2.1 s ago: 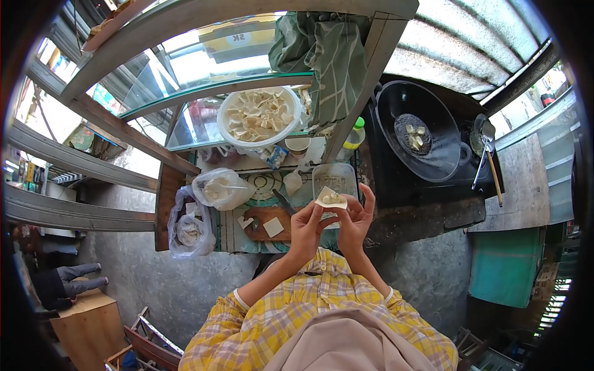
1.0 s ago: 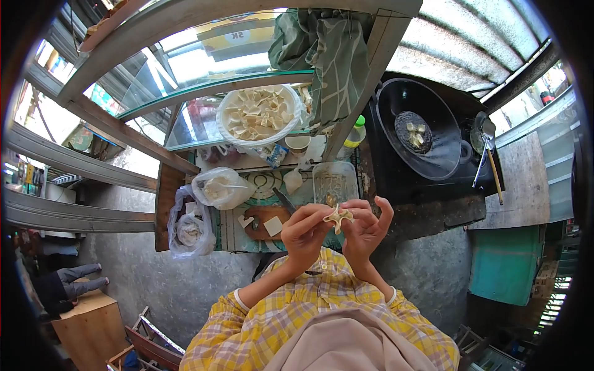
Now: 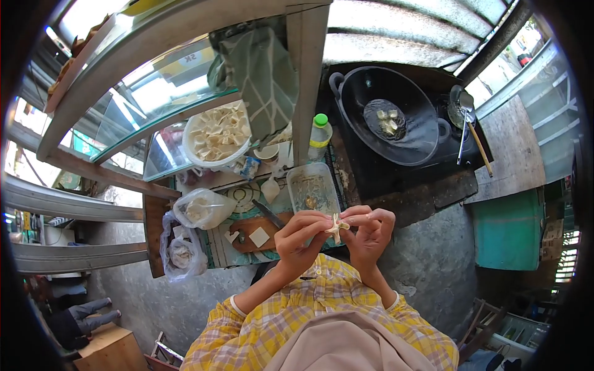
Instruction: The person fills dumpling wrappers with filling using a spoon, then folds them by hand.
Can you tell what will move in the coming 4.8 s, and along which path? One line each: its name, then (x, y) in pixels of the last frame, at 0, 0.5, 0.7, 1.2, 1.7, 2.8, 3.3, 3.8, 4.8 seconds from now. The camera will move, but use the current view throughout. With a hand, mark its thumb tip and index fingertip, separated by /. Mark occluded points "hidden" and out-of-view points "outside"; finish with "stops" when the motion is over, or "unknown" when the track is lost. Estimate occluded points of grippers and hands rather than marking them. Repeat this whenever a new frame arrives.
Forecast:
square dumpling wrapper: (337, 226) (396, 124) (393, 103) hidden hidden hidden hidden hidden hidden
square dumpling wrapper: (259, 237) (259, 237) (259, 237) (259, 237) (259, 235) (284, 203) (310, 234) (310, 236) (308, 247)
metal spoon: (311, 205) (311, 205) (311, 205) (311, 205) (314, 216) (323, 206) (321, 213) (319, 216) (315, 213)
left hand: (331, 231)/(330, 222) (332, 207)/(332, 192) (316, 211)/(315, 199) (284, 214)/(283, 207) (262, 241)/(255, 228) (279, 201)/(277, 197) (307, 240)/(308, 236) (310, 243)/(311, 240) (313, 245)/(311, 244)
right hand: (336, 231)/(368, 214) (400, 126)/(408, 111) (397, 102)/(401, 90) (405, 139)/(403, 131) (320, 237)/(325, 219) (328, 209)/(331, 208) (327, 214)/(329, 214) (325, 213)/(326, 214) (326, 194)/(324, 202)

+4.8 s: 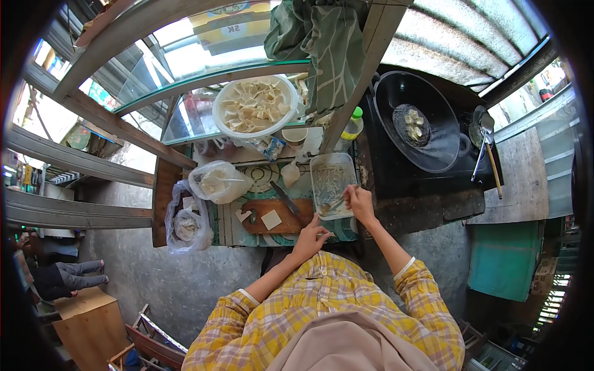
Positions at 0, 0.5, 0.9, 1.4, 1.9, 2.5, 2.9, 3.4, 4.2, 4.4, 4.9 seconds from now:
square dumpling wrapper: (323, 236) hidden hidden hidden hidden (337, 184) (340, 187) (339, 190) (316, 210) stops
metal spoon: (336, 203) (335, 209) (338, 210) (338, 214) (355, 207) (370, 191) (369, 193) (374, 192) (350, 198) (342, 208) (342, 208)
left hand: (328, 235)/(326, 233) (329, 238)/(328, 236) (331, 240)/(330, 237) (331, 241)/(330, 238) (325, 236)/(322, 236) (324, 183)/(335, 178) (325, 185)/(336, 181) (326, 186)/(335, 180) (308, 206)/(315, 203) stops
right hand: (349, 186)/(345, 194) (343, 209)/(342, 209) (349, 203)/(345, 210) (354, 211)/(347, 217) (384, 211)/(373, 211) (401, 203)/(397, 208) (404, 205)/(398, 212) (412, 204)/(406, 211) (353, 204)/(355, 201) (349, 216)/(350, 215) (351, 214)/(352, 215)

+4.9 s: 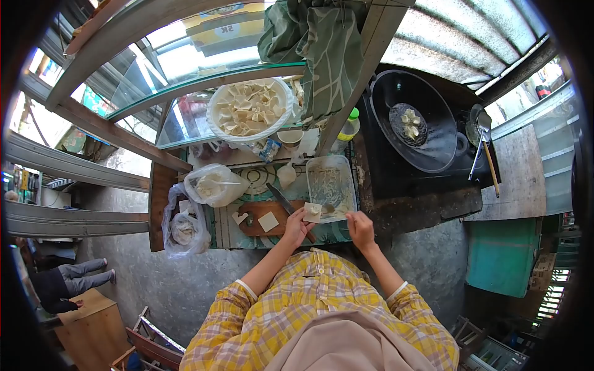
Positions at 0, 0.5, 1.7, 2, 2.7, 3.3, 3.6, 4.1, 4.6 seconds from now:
square dumpling wrapper: (312, 212) (306, 212) (310, 214) (311, 214) (311, 214) (312, 214) (311, 214) (318, 200) (333, 197)
metal spoon: (339, 211) (345, 209) (344, 210) (337, 212) (339, 211) (336, 212) (338, 207) (356, 197) (364, 201)
left hand: (303, 210)/(309, 206) (298, 211)/(304, 205) (302, 212)/(307, 208) (303, 212)/(308, 208) (302, 211)/(307, 208) (303, 212)/(308, 209) (303, 211)/(308, 208) (307, 198)/(314, 197) (320, 196)/(331, 197)
right hand: (349, 216)/(349, 217) (353, 210)/(350, 212) (354, 206)/(353, 207) (347, 208)/(346, 208) (347, 210)/(347, 208) (348, 204)/(346, 205) (356, 191)/(349, 199) (393, 202)/(384, 204) (395, 208)/(391, 213)

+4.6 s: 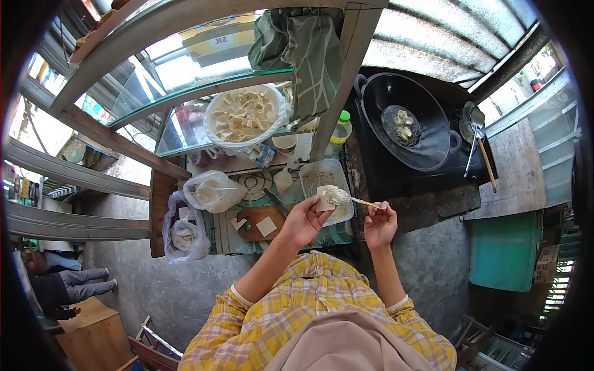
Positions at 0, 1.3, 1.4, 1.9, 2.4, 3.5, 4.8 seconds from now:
square dumpling wrapper: (327, 198) (317, 201) (324, 201) (328, 200) (330, 198) (335, 196) (346, 220)
metal spoon: (357, 200) (325, 229) stops
left hand: (314, 197)/(324, 197) (304, 199)/(314, 194) (311, 200)/(322, 195) (318, 203)/(330, 199) (322, 206)/(329, 199) (325, 203)/(330, 196) (338, 222)/(339, 215)
right hand: (389, 206)/(385, 211) (332, 224)/(341, 198) (334, 218)/(350, 188) (334, 212)/(358, 180) (338, 214)/(358, 177) (345, 201)/(370, 175) (349, 222)/(382, 215)

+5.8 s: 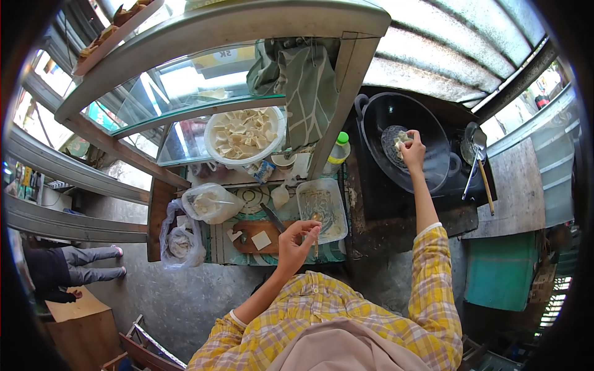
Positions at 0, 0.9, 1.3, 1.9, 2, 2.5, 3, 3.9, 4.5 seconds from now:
square dumpling wrapper: (261, 240) (260, 240) (261, 242) hidden hidden hidden hidden (308, 221) (321, 226)
metal spoon: (316, 237) (316, 237) (292, 244) (304, 238) (306, 237) (307, 233) (308, 232) (326, 234) (339, 235)
left hand: (316, 229)/(318, 225) (264, 245)/(257, 233) (263, 244)/(257, 237) (303, 257)/(308, 242) (304, 256)/(309, 241) (304, 256)/(309, 242) (299, 257)/(309, 242) (303, 220)/(308, 217) (308, 222)/(321, 220)
right hand: (402, 143)/(408, 133) (320, 263)/(320, 241) (318, 244)/(318, 238) (331, 225)/(333, 225) (330, 229)/(332, 229) (333, 225)/(334, 225) (333, 211)/(334, 220) (385, 229)/(373, 233) (382, 233)/(379, 239)

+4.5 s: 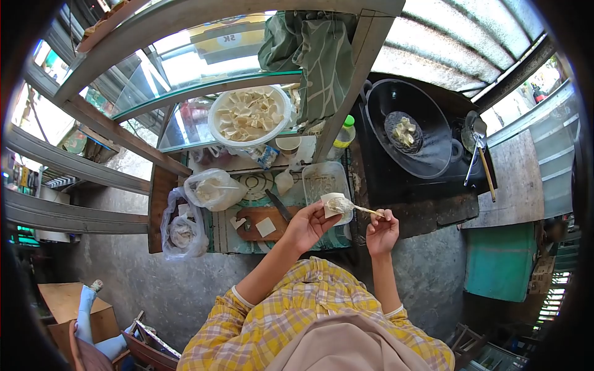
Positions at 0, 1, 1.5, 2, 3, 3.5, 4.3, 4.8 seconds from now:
square dumpling wrapper: (333, 205) (327, 215) (290, 207) (311, 224) (307, 219) (319, 201) (324, 204) (314, 200)
metal spoon: (359, 208) (358, 215) (358, 207) (343, 211) (338, 209) (353, 203) (363, 204) (359, 196)
left hand: (318, 203)/(331, 202) (314, 212)/(325, 211) (278, 208)/(286, 204) (305, 220)/(311, 218) (297, 216)/(303, 215) (308, 199)/(318, 198) (313, 201)/(324, 201) (305, 197)/(311, 194)
right hand: (391, 215)/(388, 220) (391, 221)/(388, 227) (391, 221)/(384, 222) (348, 212)/(350, 211) (365, 195)/(356, 202) (392, 206)/(382, 209) (403, 209)/(397, 214) (387, 211)/(379, 208)

